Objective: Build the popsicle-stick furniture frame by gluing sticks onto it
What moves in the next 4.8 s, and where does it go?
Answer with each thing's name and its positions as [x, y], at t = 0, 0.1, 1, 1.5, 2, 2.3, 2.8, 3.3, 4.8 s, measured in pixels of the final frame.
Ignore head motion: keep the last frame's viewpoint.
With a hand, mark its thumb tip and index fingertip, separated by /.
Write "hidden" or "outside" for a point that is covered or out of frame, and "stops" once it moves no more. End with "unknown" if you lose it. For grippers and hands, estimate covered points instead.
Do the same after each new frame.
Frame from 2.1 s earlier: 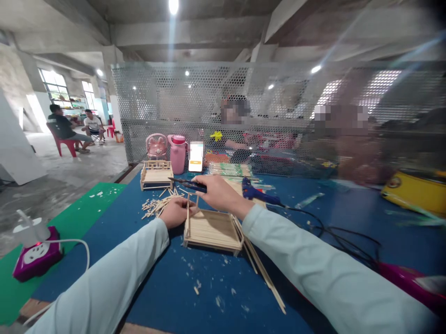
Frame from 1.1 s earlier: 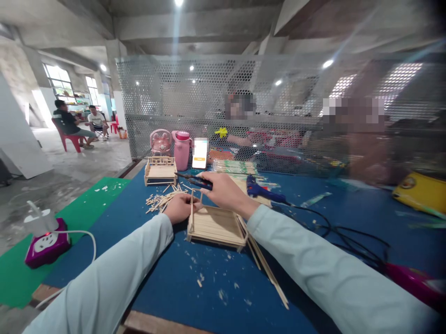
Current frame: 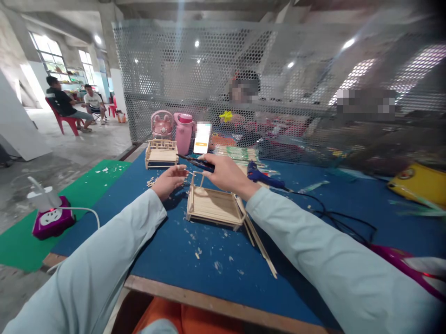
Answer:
blue-handled cutting pliers: [198, 163] [199, 164] [198, 163] [199, 163] [211, 160] [256, 146] [255, 162] [245, 194] [251, 200]
short wooden stick: [187, 173] [190, 173] [188, 174] [195, 175] [202, 175] [227, 179] [226, 187] [219, 185] [239, 209]
left hand: [187, 180]/[187, 170] [187, 172]/[185, 171] [188, 178]/[192, 177] [198, 183]/[197, 182] [202, 180]/[200, 178] [230, 183]/[225, 198] [230, 192]/[221, 208] [228, 187]/[222, 200] [238, 202]/[228, 230]
right hand: [203, 173]/[196, 164] [201, 172]/[195, 164] [204, 172]/[196, 164] [202, 173]/[196, 164] [212, 171]/[204, 159] [235, 171]/[238, 162] [244, 181]/[242, 176] [261, 213]/[233, 187] [264, 207]/[251, 191]

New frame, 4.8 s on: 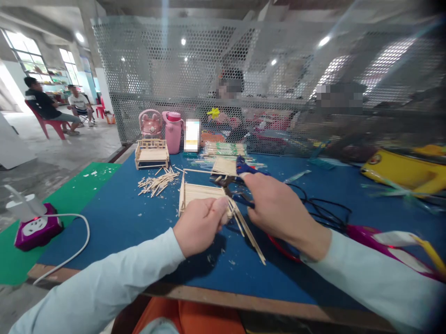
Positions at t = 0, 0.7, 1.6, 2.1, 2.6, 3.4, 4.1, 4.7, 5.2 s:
blue-handled cutting pliers: [238, 191] [250, 218] [250, 218] [250, 218] [250, 218] hidden hidden hidden hidden
short wooden stick: [227, 200] hidden [189, 170] [188, 174] hidden hidden hidden hidden hidden
unfinished stick furniture frame: [201, 197] [201, 197] [201, 197] [205, 199] [205, 199] [210, 200] stops
left hand: [226, 194]/[218, 222] [208, 177]/[212, 154] [183, 185]/[184, 165] [197, 186]/[189, 166] [195, 184]/[190, 170] [197, 186]/[194, 175] [198, 186]/[194, 181] stops
right hand: [251, 197]/[239, 184] [242, 175]/[238, 173] [194, 175]/[193, 177] [193, 177]/[191, 180] [235, 170]/[230, 162] [228, 195]/[224, 195] [226, 195]/[223, 195] [234, 192]/[228, 186] [235, 188]/[231, 179]

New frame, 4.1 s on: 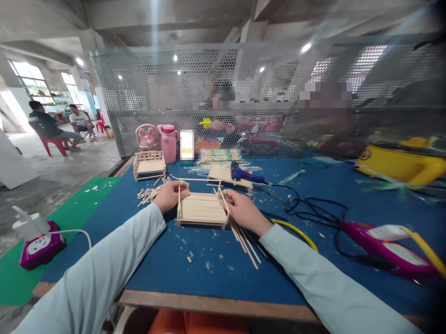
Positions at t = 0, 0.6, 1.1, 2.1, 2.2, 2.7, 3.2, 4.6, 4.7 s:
left hand: [194, 195]/[189, 190] [192, 195]/[188, 192] [192, 196]/[189, 192] [191, 195]/[186, 192] [191, 195]/[188, 193] [192, 195]/[188, 194] [191, 195]/[188, 186] [193, 195]/[187, 183] [193, 194]/[186, 181]
right hand: [221, 202]/[218, 202] [228, 198]/[223, 193] [228, 194]/[224, 186] [225, 197]/[220, 189] [225, 197]/[220, 189] [225, 195]/[220, 188] [199, 182]/[192, 172] [189, 185]/[181, 175] [189, 185]/[180, 175]

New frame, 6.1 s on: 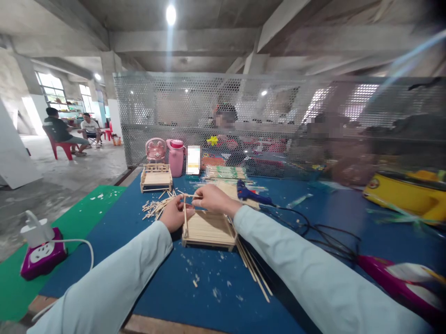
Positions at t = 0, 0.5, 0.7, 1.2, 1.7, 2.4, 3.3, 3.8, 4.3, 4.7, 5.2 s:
blue-handled cutting pliers: hidden hidden hidden hidden hidden hidden [254, 251] [255, 252] [256, 253] [262, 249] [276, 240]
short wooden stick: [190, 197] [189, 197] [190, 197] hidden hidden [192, 197] [218, 232] [243, 265] [243, 270] [243, 268] [255, 286]
left hand: [198, 214]/[193, 200] [196, 213]/[191, 199] [200, 214]/[195, 201] [201, 211]/[193, 197] [200, 213]/[193, 201] [199, 213]/[194, 201] [173, 195]/[171, 182] [240, 268]/[234, 289] [243, 268]/[240, 288] [241, 264]/[244, 276] [257, 281]/[250, 307]
right hand: [195, 202]/[197, 205] [195, 203]/[197, 206] [194, 203]/[199, 206] [208, 199]/[193, 183] [200, 245]/[219, 258] [201, 197]/[200, 201] [255, 218]/[253, 221] [251, 269]/[251, 282] [262, 255]/[265, 265] unknown

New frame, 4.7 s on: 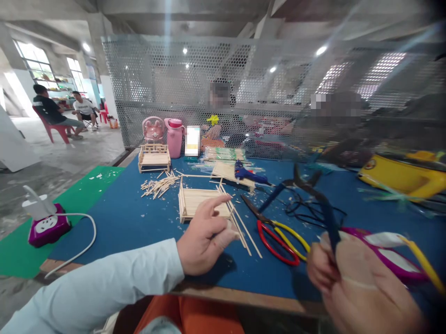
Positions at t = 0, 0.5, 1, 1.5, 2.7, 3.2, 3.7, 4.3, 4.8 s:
blue-handled cutting pliers: [254, 221] [269, 210] [244, 210] [241, 213] [265, 208] [266, 220] hidden hidden hidden
short wooden stick: [236, 235] [244, 248] [216, 204] [217, 206] [230, 221] [231, 233] [207, 207] [186, 184] [187, 185]
left hand: [234, 232]/[235, 242] [247, 243]/[239, 265] [226, 205]/[225, 210] [226, 206]/[221, 223] [231, 224]/[218, 249] [239, 239]/[241, 251] [223, 229]/[222, 215] [182, 193]/[185, 176] [195, 191]/[190, 175]

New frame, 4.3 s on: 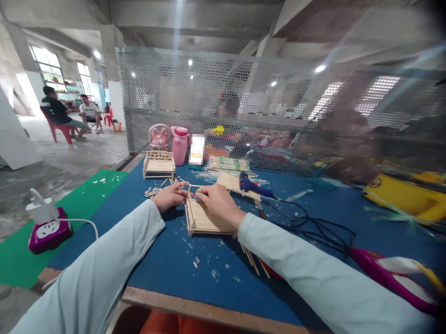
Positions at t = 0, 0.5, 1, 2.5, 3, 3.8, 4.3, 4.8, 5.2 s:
short wooden stick: [192, 194] [192, 195] hidden hidden hidden hidden [198, 174] hidden hidden
left hand: [187, 203]/[190, 185] [200, 201]/[195, 184] [200, 203]/[195, 187] [201, 203]/[197, 195] [200, 202]/[197, 195] [184, 194]/[187, 181] [193, 184]/[197, 173] [177, 187]/[180, 186] [189, 194]/[185, 195]
right hand: [199, 193]/[203, 205] [199, 193]/[200, 203] [243, 189]/[236, 193] [234, 224]/[227, 207] [244, 187]/[240, 185] [216, 181]/[214, 187] [210, 175]/[206, 180] [253, 192]/[249, 184] [248, 186]/[251, 187]

